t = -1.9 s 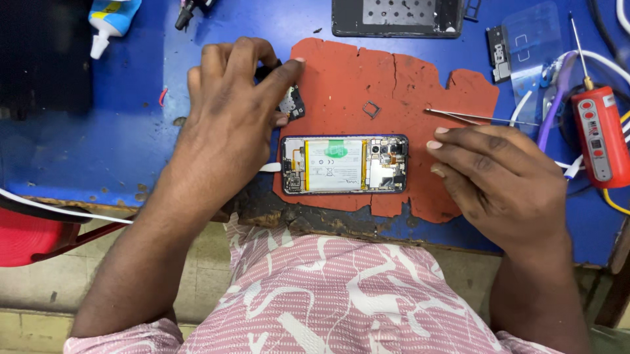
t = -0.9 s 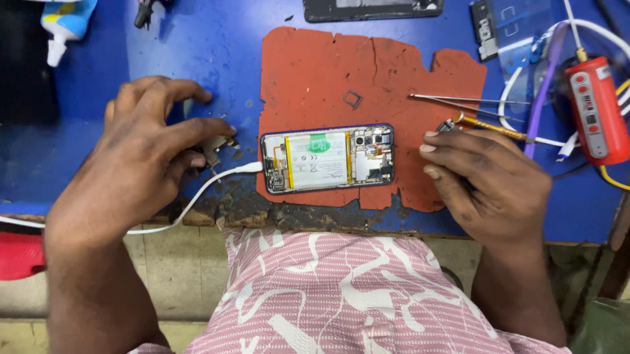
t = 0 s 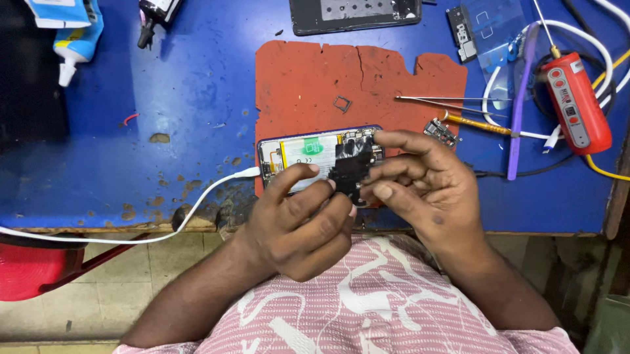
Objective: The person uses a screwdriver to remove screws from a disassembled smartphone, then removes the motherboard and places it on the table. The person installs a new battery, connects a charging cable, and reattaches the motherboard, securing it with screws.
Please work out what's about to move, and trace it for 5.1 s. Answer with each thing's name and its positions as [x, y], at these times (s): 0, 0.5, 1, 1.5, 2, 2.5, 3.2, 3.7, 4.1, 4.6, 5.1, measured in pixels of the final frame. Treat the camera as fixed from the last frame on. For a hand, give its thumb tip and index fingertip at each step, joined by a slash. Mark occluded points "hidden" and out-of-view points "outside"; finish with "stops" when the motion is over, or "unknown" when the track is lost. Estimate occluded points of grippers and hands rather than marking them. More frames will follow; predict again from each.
black motherboard cover plate: [352, 171] [363, 189] [349, 170] [363, 192] [364, 182] stops
left hand: [347, 208]/[334, 222] [352, 207]/[347, 164] [336, 175]/[328, 126] [357, 221]/[358, 175] [349, 212]/[352, 184] [338, 213]/[351, 186] [348, 201]/[349, 184] stops
right hand: [383, 186]/[384, 142] [383, 180]/[377, 157] [384, 190]/[405, 146] [372, 213]/[382, 189] [392, 195]/[404, 174] [398, 194]/[400, 176] [381, 213]/[374, 190] [417, 191]/[415, 177] [417, 191]/[412, 176] [406, 201]/[397, 182] [392, 212]/[382, 189]

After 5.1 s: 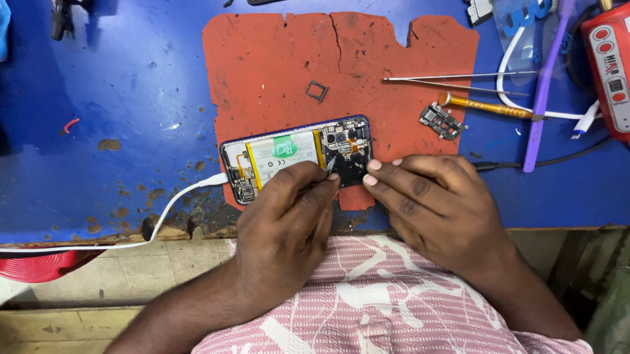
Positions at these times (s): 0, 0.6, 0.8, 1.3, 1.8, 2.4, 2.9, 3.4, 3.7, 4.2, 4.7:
black motherboard cover plate: [348, 167] [348, 167] [348, 169] [346, 168] [334, 171] [338, 169] [340, 170] [341, 169] [342, 171] [343, 166] [330, 169]
left hand: [329, 198]/[335, 178] [330, 199]/[336, 179] [331, 199]/[336, 181] [330, 203]/[337, 180] [299, 194]/[311, 172] [315, 204]/[324, 185] [316, 208]/[326, 188] [315, 205]/[324, 179] [319, 210]/[329, 181] [323, 209]/[328, 182] [288, 189]/[286, 162]
right hand: [388, 202]/[373, 178] [385, 202]/[367, 178] [382, 200]/[365, 178] [376, 200]/[356, 179] [377, 198]/[352, 174] [379, 202]/[353, 175] [377, 198]/[354, 176] [380, 199]/[356, 177] [380, 201]/[354, 178] [375, 200]/[348, 175] [371, 202]/[342, 175]

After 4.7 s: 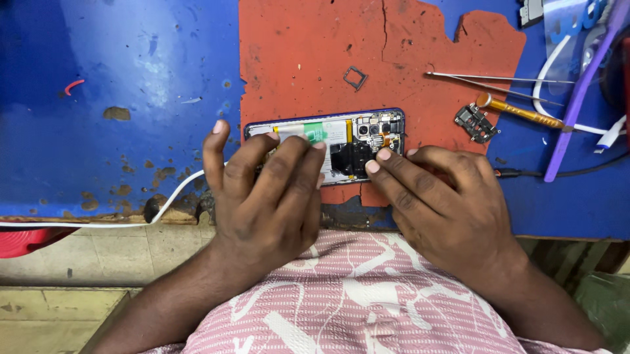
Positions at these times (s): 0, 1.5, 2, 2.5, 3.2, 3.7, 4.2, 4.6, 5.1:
black motherboard cover plate: [358, 159] [361, 162] [364, 163] [366, 164] [374, 159] [377, 159] [385, 164] stops
gold precision screwdriver: [525, 113] [525, 113] [525, 113] [525, 113] [525, 113] outside [595, 99] [551, 103] [495, 106]
left hand: [314, 175]/[318, 147] [322, 201]/[341, 176] [345, 204]/[365, 178] [341, 203]/[352, 177] [340, 200]/[362, 171] [344, 203]/[368, 176] [354, 208]/[374, 181] stops
right hand: [395, 195]/[373, 166] [397, 192]/[371, 168] [394, 191]/[396, 179] [405, 188]/[410, 186] [455, 170]/[445, 160] outside outside outside [462, 109]/[547, 81]

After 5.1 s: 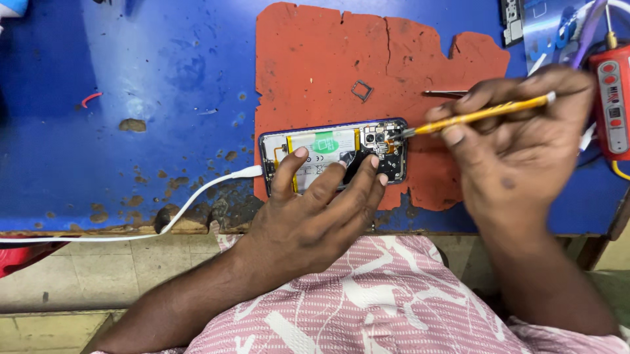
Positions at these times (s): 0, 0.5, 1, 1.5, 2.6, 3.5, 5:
black motherboard cover plate: [386, 166] [378, 163] [381, 162] [383, 164] [375, 165] [371, 161] [346, 153]
gold precision screwdriver: [480, 114] [467, 150] [473, 147] [460, 145] hidden hidden hidden
right hand: [453, 117]/[523, 91] [444, 154]/[503, 137] [451, 147]/[509, 135] [436, 148]/[492, 131] [399, 184]/[412, 169] [393, 181]/[400, 168] [384, 175]/[380, 146]

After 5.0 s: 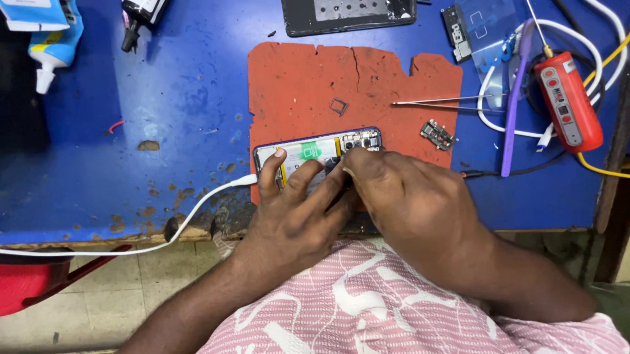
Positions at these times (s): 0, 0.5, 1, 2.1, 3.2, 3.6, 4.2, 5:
black motherboard cover plate: [335, 166] [358, 165] [363, 187] stops
small camera cover bracket: [438, 136] [433, 129] [414, 138] [360, 159] [371, 151] [361, 155] [357, 158] [368, 152]
gold precision screwdriver: hidden [471, 139] [462, 158] [396, 199] [435, 216] [436, 193] [411, 204] [533, 177]
left hand: [341, 212]/[354, 188] [335, 202]/[347, 182] [303, 182]/[318, 158] [325, 162]/[341, 145] [375, 171]/[380, 109] [347, 134]/[340, 114] [325, 156]/[340, 141] [329, 186]/[362, 163]
right hand: [369, 183]/[363, 158] [458, 136]/[465, 117] [422, 148]/[438, 147] [385, 179]/[371, 161] [370, 179]/[389, 170] [379, 167]/[382, 151] [381, 176]/[372, 162] [455, 131]/[451, 118]

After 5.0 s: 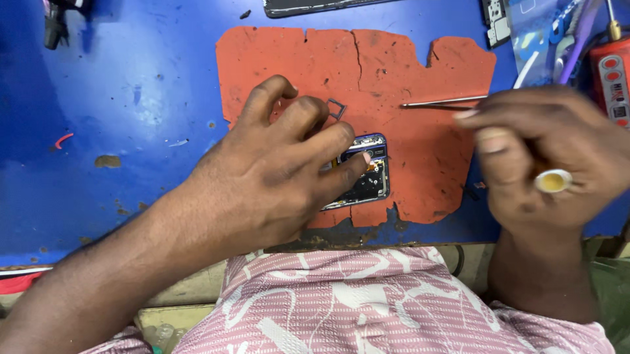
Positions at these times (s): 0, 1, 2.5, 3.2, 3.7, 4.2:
gold precision screwdriver: [552, 181] [428, 203] [391, 94] [469, 129] [468, 128] [443, 167]
left hand: [324, 187]/[359, 162] [323, 207]/[357, 158] [328, 222]/[366, 163] [325, 209]/[361, 163] stops
right hand: [464, 126]/[460, 111] [406, 183]/[385, 160] [376, 109]/[424, 69] [449, 132]/[507, 116] [448, 133]/[504, 117] [423, 163]/[458, 160]

